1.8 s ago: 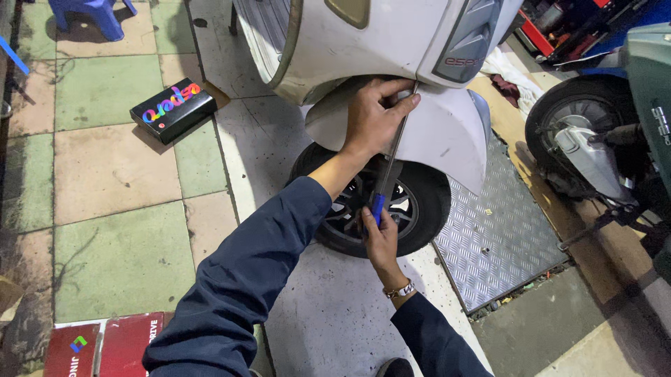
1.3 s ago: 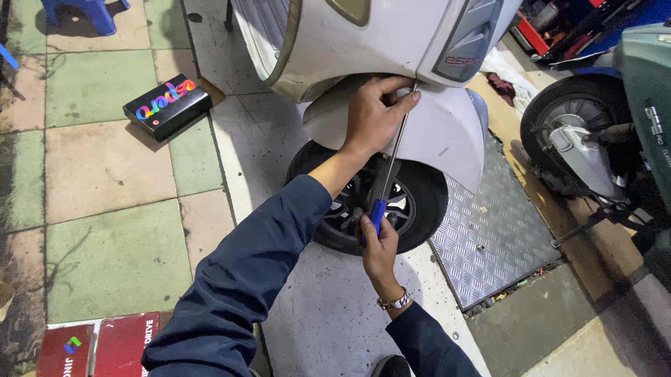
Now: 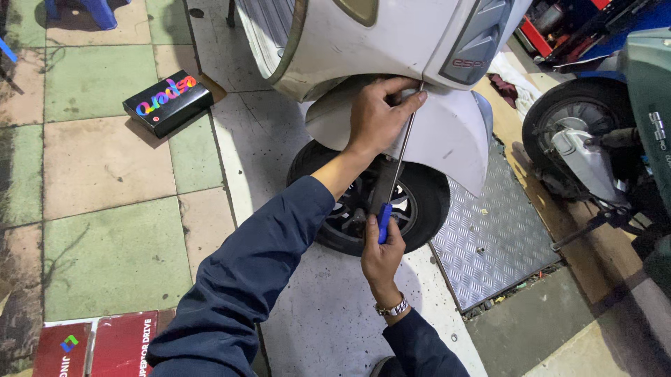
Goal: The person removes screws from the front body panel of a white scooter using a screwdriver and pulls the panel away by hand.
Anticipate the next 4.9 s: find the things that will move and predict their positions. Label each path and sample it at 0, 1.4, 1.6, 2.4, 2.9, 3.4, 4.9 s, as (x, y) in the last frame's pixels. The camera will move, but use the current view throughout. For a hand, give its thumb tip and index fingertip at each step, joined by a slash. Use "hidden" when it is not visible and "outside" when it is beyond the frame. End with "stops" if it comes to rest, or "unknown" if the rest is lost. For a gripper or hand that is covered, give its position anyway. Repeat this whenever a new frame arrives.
blue-handled screwdriver: (397, 171) (362, 170) (358, 167) (377, 160) (361, 167) (360, 158) (368, 162)
left hand: (424, 96)/(420, 84) (422, 90)/(417, 84) (421, 91)/(415, 86) (427, 85)/(421, 87) (342, 201)/(343, 193) (339, 189)/(336, 186) (343, 178)/(355, 198)
right hand: (373, 218)/(370, 229) (361, 188)/(343, 198) (358, 188)/(337, 194) (360, 188)/(348, 194) (347, 182)/(342, 184) (362, 151)/(359, 151) (363, 141)/(365, 152)

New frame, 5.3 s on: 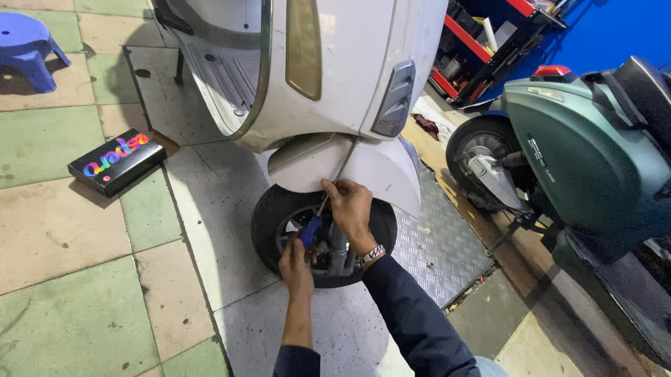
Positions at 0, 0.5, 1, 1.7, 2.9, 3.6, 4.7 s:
left hand: (298, 239)/(305, 233) (287, 231)/(306, 229) (296, 227)/(322, 246) (290, 218)/(305, 246) (305, 215)/(314, 235) (312, 226)/(324, 245) (364, 137)/(358, 135)
right hand: (324, 180)/(327, 189) (324, 189)/(328, 191) (323, 195)/(325, 196) (313, 200)/(315, 201) (321, 200)/(321, 202) (321, 202)/(325, 204) (328, 206)/(334, 209)

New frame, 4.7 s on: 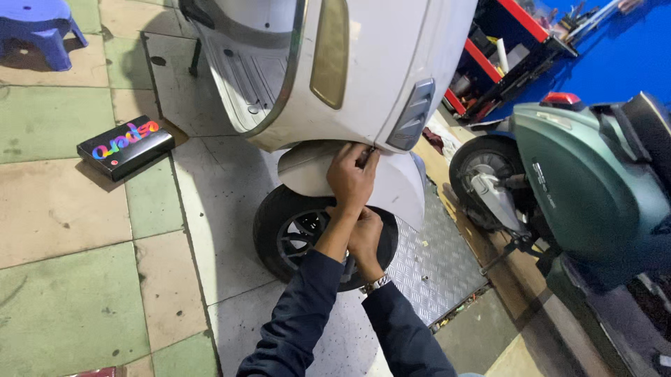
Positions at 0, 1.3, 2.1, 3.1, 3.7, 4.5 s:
blue-handled screwdriver: hidden (301, 268) (283, 210) (292, 203) (301, 204) (300, 205)
left hand: (379, 151)/(373, 148) (242, 169)/(243, 175) (271, 166)/(274, 158) (273, 166)/(269, 157) (281, 177)/(275, 180) (286, 180)/(276, 182)
right hand: (335, 214)/(341, 217) (299, 258)/(292, 278) (291, 241)/(284, 236) (305, 231)/(288, 222) (306, 220)/(304, 220) (312, 220)/(294, 216)

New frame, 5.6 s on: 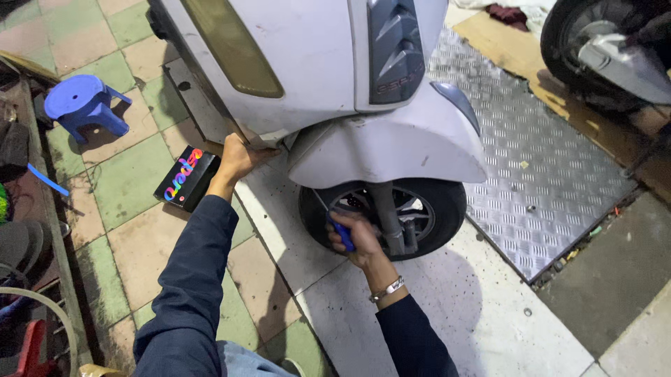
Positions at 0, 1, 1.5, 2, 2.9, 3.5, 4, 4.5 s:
blue-handled screwdriver: (322, 202) (332, 198) (331, 248) (339, 215) (307, 174) stops
left hand: (278, 152)/(268, 130) (283, 151)/(268, 129) (283, 150)/(261, 117) (284, 177)/(280, 194) (305, 139)/(309, 169) (304, 140)/(307, 169) stops
right hand: (330, 212)/(328, 215) (334, 211)/(341, 205) (341, 278)/(343, 257) (355, 258)/(353, 237) (309, 203)/(307, 178) stops

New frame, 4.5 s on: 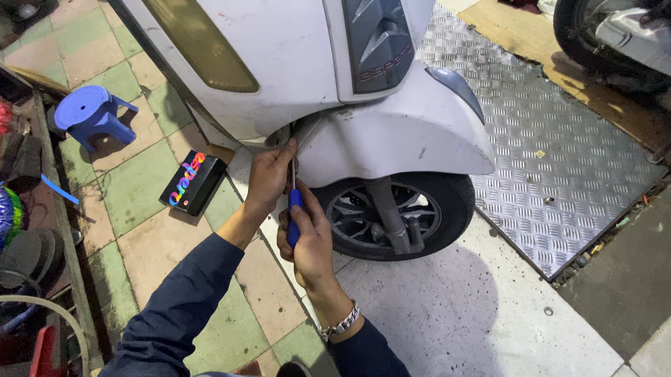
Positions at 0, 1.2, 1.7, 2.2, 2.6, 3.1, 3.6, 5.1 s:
left hand: (293, 139)/(296, 169) (300, 153)/(308, 170) (298, 148)/(309, 165) (300, 155)/(307, 163) (303, 155)/(307, 161) (294, 154)/(310, 162) (290, 145)/(296, 162) (301, 138)/(302, 145)
right hand: (294, 206)/(294, 180) (298, 210)/(295, 195) (296, 217)/(311, 185) (289, 211)/(302, 184) (299, 196)/(300, 196) (295, 178)/(290, 194) (291, 171)/(290, 181) (289, 160)/(302, 161)

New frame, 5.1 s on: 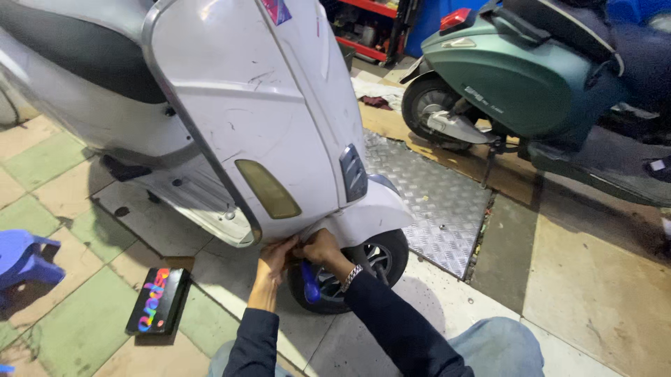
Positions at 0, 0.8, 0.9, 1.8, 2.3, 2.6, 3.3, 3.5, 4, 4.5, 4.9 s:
blue-handled screwdriver: (304, 259) (328, 267) (328, 263) (331, 271) (332, 270) (333, 268) (326, 267) (320, 272) (294, 279) (302, 277) (302, 269)
left hand: (297, 232)/(294, 236) (275, 232)/(281, 233) (267, 233)/(280, 227) (273, 219)/(277, 210) (281, 217)/(277, 209) (300, 224)/(294, 211) (293, 227)/(286, 219) (297, 237)/(286, 233) (289, 246)/(286, 258) (297, 246)/(295, 260) (296, 244)/(294, 259)
right hand: (297, 249)/(302, 248) (317, 261)/(324, 262) (321, 260)/(327, 261) (324, 271)/(326, 272) (326, 270)/(327, 270) (328, 269)/(328, 270) (326, 269)/(322, 272) (315, 267)/(312, 272) (296, 307)/(294, 294) (311, 309)/(300, 308) (310, 297)/(299, 298)

